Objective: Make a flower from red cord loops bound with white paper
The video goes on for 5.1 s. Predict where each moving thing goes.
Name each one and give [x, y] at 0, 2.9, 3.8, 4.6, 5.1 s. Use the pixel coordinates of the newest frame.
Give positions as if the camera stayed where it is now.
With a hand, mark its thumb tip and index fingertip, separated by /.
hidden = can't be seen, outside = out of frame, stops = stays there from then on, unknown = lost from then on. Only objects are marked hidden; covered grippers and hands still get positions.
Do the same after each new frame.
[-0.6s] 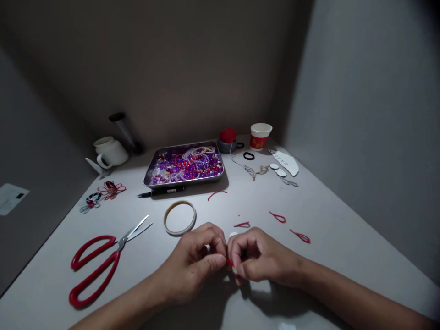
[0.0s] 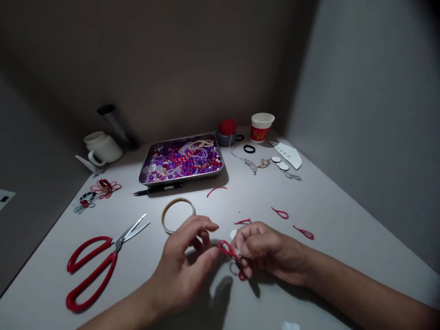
left hand: [215, 249]/[221, 237] [224, 253]/[219, 256] [226, 254]/[226, 255] [225, 255]/[226, 261] [224, 267]/[231, 279]
right hand: [243, 255]/[241, 258] [264, 267]/[262, 265] [243, 259]/[232, 258] [241, 257]/[233, 259] [240, 258]/[237, 264]

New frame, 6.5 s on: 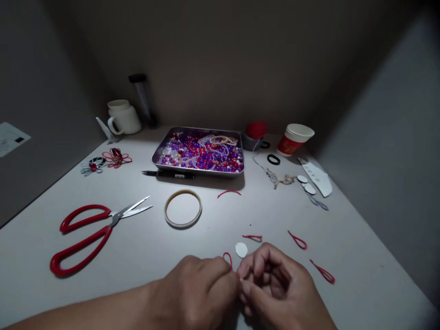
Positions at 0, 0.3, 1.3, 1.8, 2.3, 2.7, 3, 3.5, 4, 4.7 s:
small red cord loop: hidden hidden [232, 265] [235, 259] [237, 254] [233, 246] [240, 255] [273, 228] [278, 230] [278, 230]
short red cord piece: [229, 192] [229, 192] [229, 192] [229, 192] [229, 192] [229, 192] [229, 192] [229, 192] [233, 193] [243, 221]
left hand: [230, 292]/[235, 301] [234, 310]/[245, 299] [225, 290]/[238, 276] [234, 281]/[244, 291] [242, 253]/[234, 278] [237, 246]/[237, 270] [242, 258]/[246, 274] [231, 254]/[235, 259] [224, 195]/[224, 196] [258, 274]/[236, 281]
right hand: [240, 283]/[255, 278] [241, 290]/[247, 272] [250, 286]/[240, 249] [243, 274]/[248, 291] [260, 264]/[239, 252] [237, 269]/[236, 268] [240, 266]/[240, 278] [277, 226]/[282, 233] [270, 246]/[257, 241] [245, 262]/[240, 261]

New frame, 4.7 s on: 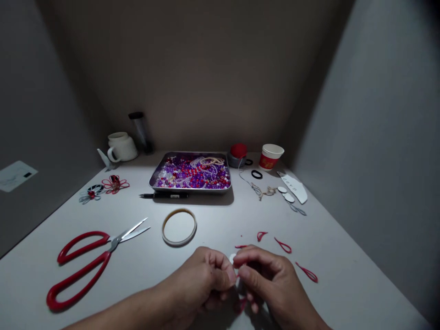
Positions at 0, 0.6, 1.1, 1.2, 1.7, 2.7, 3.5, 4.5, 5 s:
short red cord piece: [233, 230] [246, 267] [234, 253] [233, 255] [238, 259] [240, 262] [242, 273] [242, 261] [243, 271]
left hand: [247, 273]/[230, 285] [250, 275]/[243, 268] [241, 255]/[234, 264] [235, 246]/[230, 256] [240, 253]/[235, 262] [243, 268]/[243, 287] [241, 267]/[242, 266] [229, 254]/[228, 269] [233, 268]/[241, 280]
right hand: [235, 265]/[233, 267] [246, 249]/[243, 248] [239, 260]/[235, 244] [238, 264]/[234, 243] [242, 256]/[238, 256] [237, 261]/[236, 268] [239, 270]/[241, 279] [244, 264]/[247, 274] [239, 273]/[239, 278]

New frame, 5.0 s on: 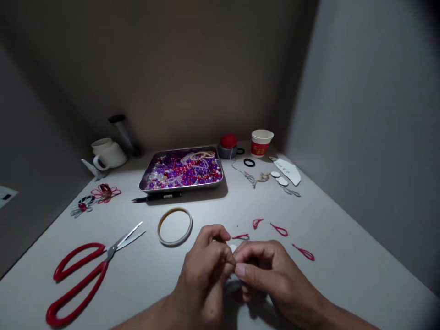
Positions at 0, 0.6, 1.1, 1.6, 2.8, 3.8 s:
short red cord piece: [234, 266] [232, 263] [210, 271] [208, 289] [224, 249] hidden
roll of white tape: [175, 226] [194, 229] [200, 235] [197, 235] [205, 247] [179, 222]
left hand: [226, 263]/[235, 274] [185, 247]/[188, 253] [199, 254]/[200, 262] [198, 251]/[202, 258] [203, 264]/[203, 277] [206, 255]/[205, 271]
right hand: [232, 268]/[234, 272] [238, 262]/[233, 269] [223, 269]/[213, 274] [221, 282]/[207, 291] [218, 250]/[225, 254] [236, 260]/[226, 262]

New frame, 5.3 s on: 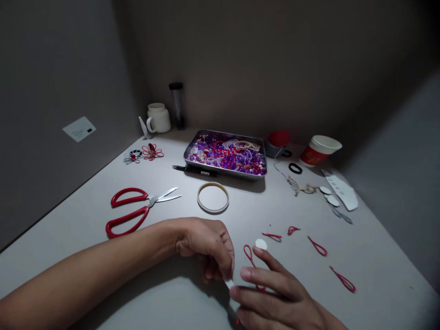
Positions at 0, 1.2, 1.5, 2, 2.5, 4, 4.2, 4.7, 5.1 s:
short red cord piece: hidden [253, 241] [253, 240] [253, 240] [254, 242] [255, 246] [255, 235] [253, 247] [253, 251]
small white paper strip: [230, 285] [252, 234] [255, 236] [258, 237] [259, 243] [253, 247] [249, 236] [253, 244] [252, 255]
left hand: [227, 278]/[232, 277] [245, 231]/[244, 245] [246, 235]/[248, 249] [246, 240]/[249, 252] [254, 253]/[261, 260] [252, 245]/[248, 252] [247, 239]/[248, 247] [251, 244]/[252, 253] [248, 248]/[253, 262]
right hand: [251, 322]/[238, 327] [252, 240]/[247, 246] [250, 240]/[243, 244] [252, 240]/[247, 243] [262, 239]/[259, 248] [258, 237]/[258, 249] [270, 247]/[263, 242] [264, 254]/[251, 250] [257, 251]/[254, 258]

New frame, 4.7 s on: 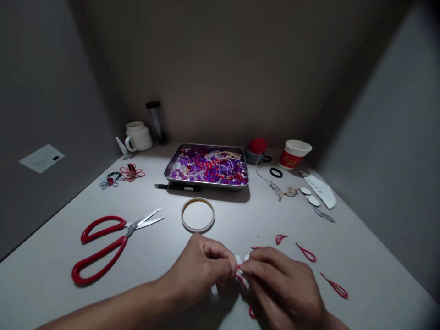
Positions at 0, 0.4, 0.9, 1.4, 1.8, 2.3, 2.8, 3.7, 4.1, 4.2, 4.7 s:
short red cord piece: [239, 270] [239, 274] [246, 272] [239, 276] [237, 277] [241, 277] [241, 284] [243, 252] [235, 257] stops
small white paper strip: [239, 266] [240, 280] [239, 273] [240, 283] [238, 268] [242, 267] [240, 275] [244, 265] [239, 268] hidden hidden
left hand: [237, 267]/[238, 277] [234, 272]/[240, 289] [229, 278]/[236, 295] [234, 281]/[239, 285] [235, 268]/[233, 276] [241, 267]/[238, 272] [231, 278]/[234, 280] [232, 284]/[242, 282] [233, 269]/[235, 284] [234, 271]/[236, 286] [238, 273]/[234, 288]
right hand: [252, 276]/[238, 274] [245, 274]/[242, 283] [241, 273]/[244, 253] [238, 271]/[247, 252] [245, 278]/[246, 249] [247, 276]/[251, 268] [242, 272]/[248, 251] [242, 262]/[246, 277] [237, 274]/[233, 279] [238, 275]/[231, 279] [241, 276]/[233, 285]

